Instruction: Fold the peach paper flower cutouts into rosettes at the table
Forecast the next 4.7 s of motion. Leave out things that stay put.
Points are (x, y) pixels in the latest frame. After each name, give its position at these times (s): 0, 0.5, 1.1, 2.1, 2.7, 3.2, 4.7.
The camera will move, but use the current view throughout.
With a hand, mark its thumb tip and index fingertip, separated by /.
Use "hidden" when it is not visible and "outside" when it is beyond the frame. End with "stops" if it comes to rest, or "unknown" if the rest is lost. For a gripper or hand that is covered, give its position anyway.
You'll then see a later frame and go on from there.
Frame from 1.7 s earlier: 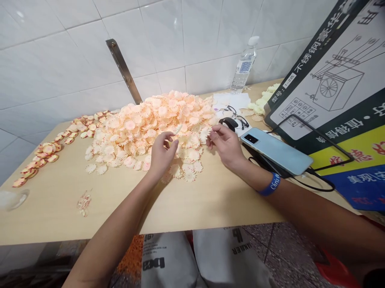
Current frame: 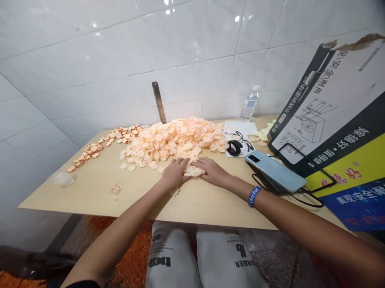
bunch of pale peach flower cutouts: (193, 170) (182, 169) (140, 125) hidden hidden hidden hidden
left hand: (190, 176)/(189, 161) (185, 175)/(182, 166) (147, 129)/(144, 127) (124, 156)/(120, 148) (170, 167)/(170, 167) (166, 133)/(165, 139) (162, 185)/(165, 181)
right hand: (199, 173)/(191, 165) (190, 171)/(180, 165) (149, 128)/(144, 127) (172, 195)/(161, 168) (171, 169)/(171, 172) (168, 135)/(167, 139) (187, 155)/(183, 155)

